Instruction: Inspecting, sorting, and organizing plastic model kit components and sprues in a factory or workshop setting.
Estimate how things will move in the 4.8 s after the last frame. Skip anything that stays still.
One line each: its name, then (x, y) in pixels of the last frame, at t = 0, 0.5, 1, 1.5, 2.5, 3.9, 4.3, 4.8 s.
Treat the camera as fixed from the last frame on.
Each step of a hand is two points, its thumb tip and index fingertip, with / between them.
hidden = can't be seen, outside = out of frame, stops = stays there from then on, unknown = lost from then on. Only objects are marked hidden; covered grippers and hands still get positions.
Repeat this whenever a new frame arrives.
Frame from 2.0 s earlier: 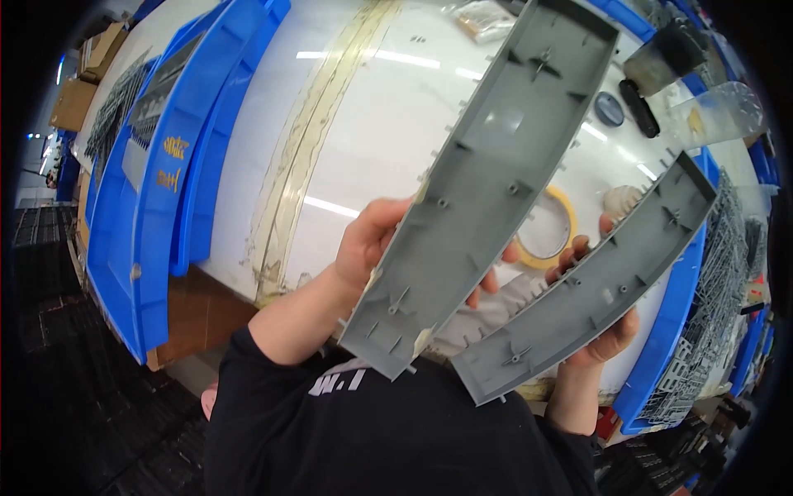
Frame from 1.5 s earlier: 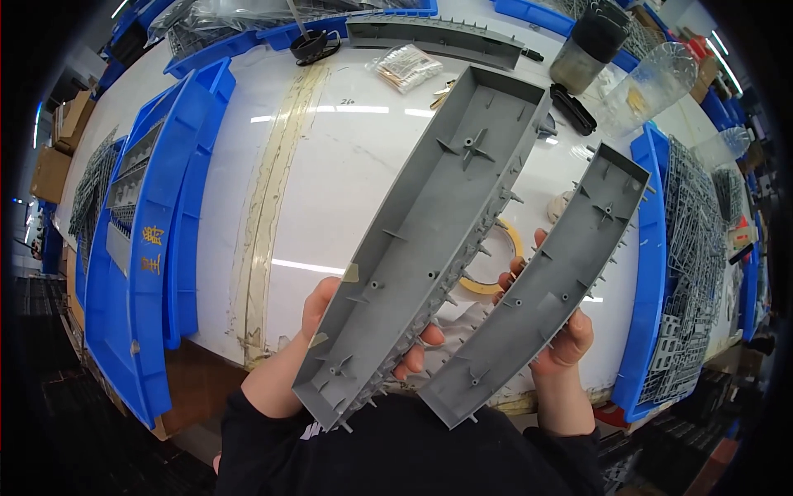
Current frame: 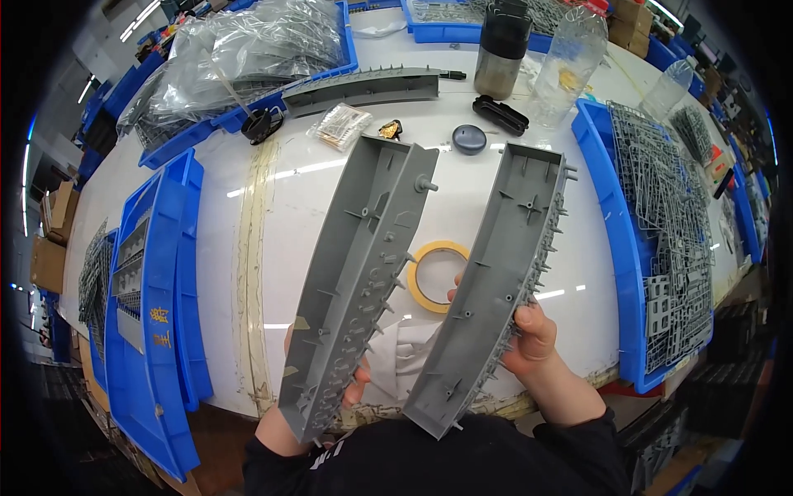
gray plastic model hull with tape pieces: (353, 285) (371, 280) (351, 295) (310, 322) (442, 281) (521, 244) (402, 244) (305, 246)
gray plastic model hull: (496, 285) (495, 289) (500, 296) (498, 304) (444, 273) (452, 221) (424, 191) hidden
gray plastic model hull: hidden hidden hidden hidden (472, 285) (435, 217) (401, 191) hidden
left hand: (308, 332)/(355, 342) (324, 363)/(367, 306) (317, 331)/(359, 290) (310, 299)/(347, 283) (404, 358)/(384, 285) (338, 311)/(390, 264) (373, 300)/(408, 249) (363, 253)/(387, 205)
right hand: (516, 316)/(478, 268) (518, 310)/(481, 251) (523, 302)/(485, 247) (529, 301)/(485, 244) (459, 319)/(449, 276) (407, 268)/(405, 233) (416, 267)/(422, 230) (409, 284)/(400, 250)

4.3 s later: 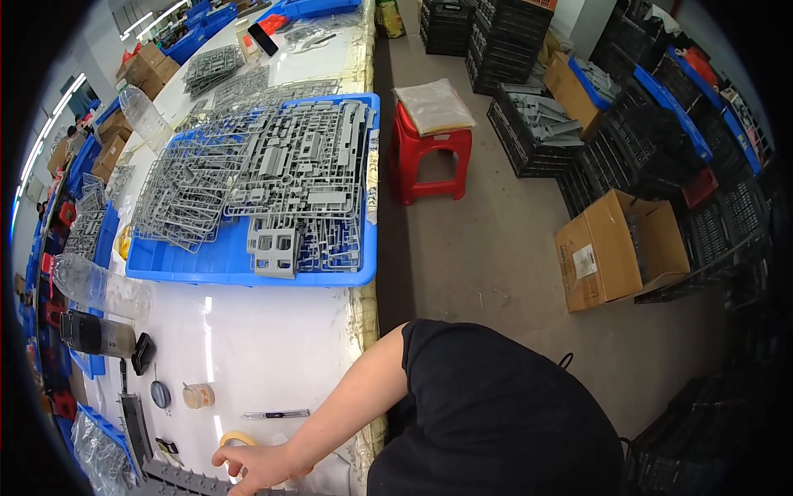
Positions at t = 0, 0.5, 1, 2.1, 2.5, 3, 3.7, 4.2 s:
gray plastic model hull: (180, 487) hidden hidden outside stops
gray plastic model hull: (192, 477) hidden hidden hidden hidden hidden outside outside
left hand: outside/(237, 470) (248, 493)/(216, 464) outside outside outside outside outside outside
right hand: (233, 491)/(219, 466) outside/(232, 486) (249, 492)/(241, 485) (252, 468)/(246, 470) (249, 465)/(246, 465) (245, 464)/(244, 466) (242, 459)/(242, 461) (238, 442)/(238, 450)

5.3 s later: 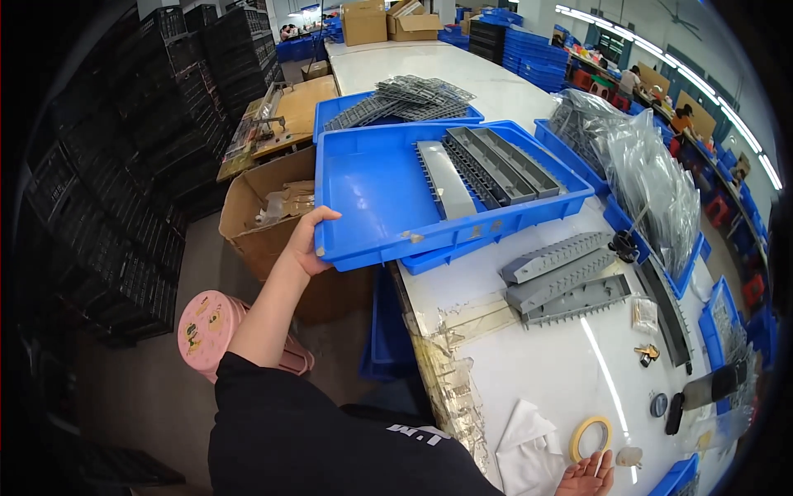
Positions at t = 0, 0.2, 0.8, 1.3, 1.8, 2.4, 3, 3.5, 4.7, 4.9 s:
gray plastic model hull: (446, 180) (446, 180) (446, 180) (446, 180) (446, 180) (460, 171) (456, 102) (560, 380) (551, 406) (555, 402)
blue plastic tray with yellow characters: (434, 192) (435, 194) (435, 194) (439, 190) (440, 186) (459, 178) stops
left hand: (336, 210)/(346, 209) (338, 226)/(352, 213) (335, 245)/(345, 214) (348, 215)/(360, 201) (354, 203)/(353, 197) (457, 182)/(488, 184) (434, 123)/(454, 71) (484, 329)/(543, 269) (491, 321)/(547, 299) (507, 349)/(557, 310)
right hand: (611, 460)/(607, 439) (605, 460)/(601, 445) (606, 460)/(604, 443) (603, 459)/(602, 442) (596, 456)/(596, 438) (593, 463)/(594, 445) (599, 470)/(595, 452) (618, 492)/(627, 450) (585, 482)/(614, 458) (588, 482)/(614, 460)

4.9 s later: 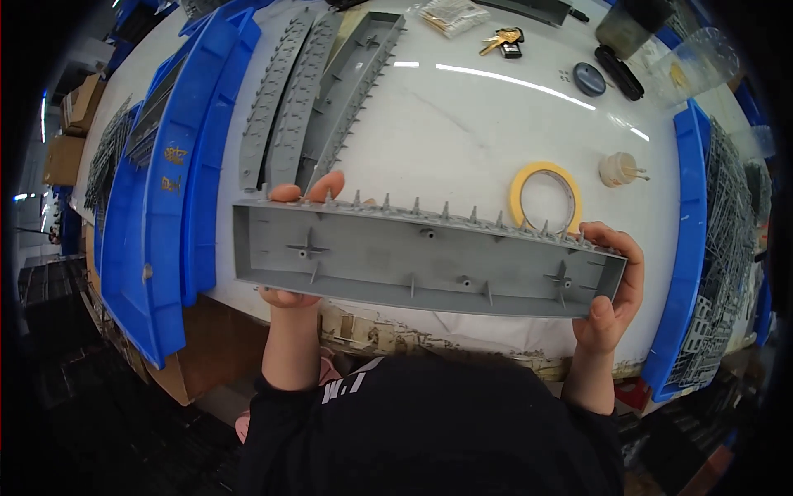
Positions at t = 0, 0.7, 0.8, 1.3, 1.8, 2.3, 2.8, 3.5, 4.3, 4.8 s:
gray plastic model hull: (428, 258) (435, 241) (433, 240) (417, 233) (423, 249) (423, 265) (438, 249) (240, 219) (122, 229) (127, 212)
left hand: (282, 311)/(285, 183) (267, 274)/(305, 190) (267, 271)/(299, 197) (282, 257)/(290, 195) (263, 293)/(295, 211) (273, 317)/(316, 210) (304, 341)/(181, 225) (194, 368)/(126, 307) (118, 258)/(130, 269) (141, 176)/(131, 196)
right hand: (592, 305)/(606, 225) (625, 248)/(593, 204) (624, 248)/(593, 207) (606, 243)/(575, 207) (576, 257)/(563, 222) (563, 257)/(558, 231) (589, 260)/(593, 240) (605, 279)/(616, 224) (592, 281)/(589, 242) (580, 297)/(581, 258)

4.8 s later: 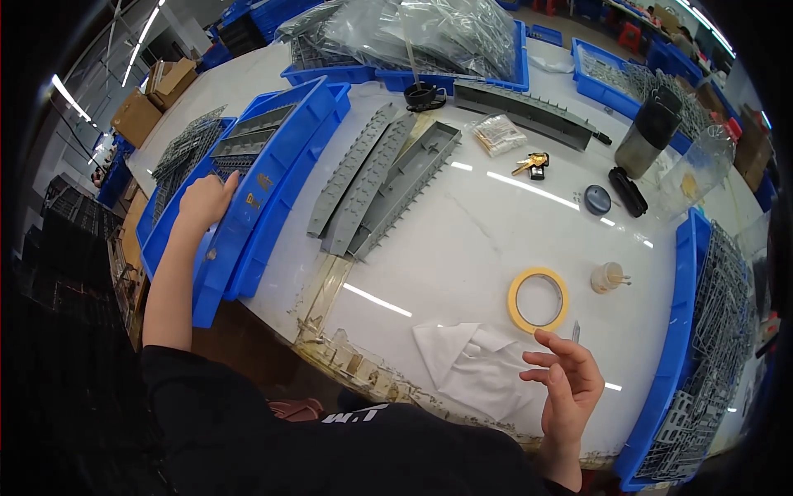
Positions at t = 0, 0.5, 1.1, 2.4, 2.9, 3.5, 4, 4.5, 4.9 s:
gray plastic model hull with tape pieces: (348, 167) (348, 167) (360, 160) (359, 158) (376, 145) (461, 193) (473, 249) (445, 218) (456, 223)
gray plastic model hull: (368, 182) (368, 182) (368, 182) (368, 182) (368, 182) (368, 182) (371, 184) (370, 175) (393, 180)
left hand: (231, 181)/(215, 191) (347, 209)/(303, 173) (354, 203)/(329, 177) (350, 221)/(336, 179) (351, 215)/(339, 166) (398, 278)/(398, 229) (367, 232)/(331, 179) (350, 226)/(323, 189) (367, 248)/(326, 197)
right hand: (547, 368)/(553, 338) (540, 368)/(545, 339) (525, 374)/(532, 345) (509, 376)/(515, 347) (509, 375)/(513, 345) (497, 343)/(511, 305) (488, 245)/(488, 249) (448, 215)/(456, 218) (461, 227)/(482, 211)

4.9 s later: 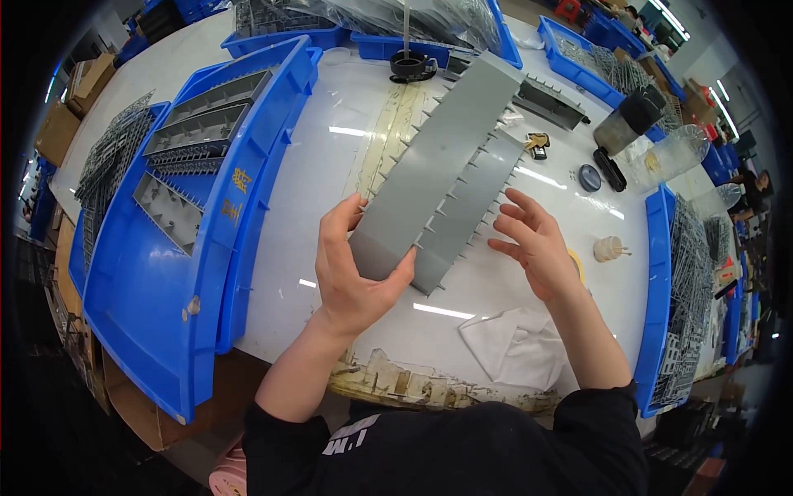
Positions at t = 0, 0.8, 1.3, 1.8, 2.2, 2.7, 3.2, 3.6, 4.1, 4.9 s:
gray plastic model hull with tape pieces: (471, 211) (471, 211) (471, 211) (459, 209) (424, 180) (426, 165) (457, 156) (440, 157) (454, 179) (438, 172)
gray plastic model hull: (431, 167) (446, 181) (443, 181) (430, 185) (386, 171) (379, 165) (378, 163) (379, 163) (394, 155) (397, 163)
left hand: (402, 251)/(357, 195) (410, 260)/(376, 203) (419, 243)/(396, 186) (405, 238)/(388, 199) (378, 230)/(357, 197) (373, 221)/(341, 185) (372, 221)/(346, 185) (368, 215)/(342, 182) (382, 194)/(357, 167) (352, 385)/(345, 376)
right hand: (503, 217)/(506, 196) (529, 239)/(518, 221) (501, 214)/(510, 201) (466, 223)/(472, 201) (429, 195)/(441, 167) (423, 189)/(440, 150) (446, 169)/(450, 131) (427, 189)/(433, 176) (440, 171)/(431, 148) (538, 270)/(531, 247)

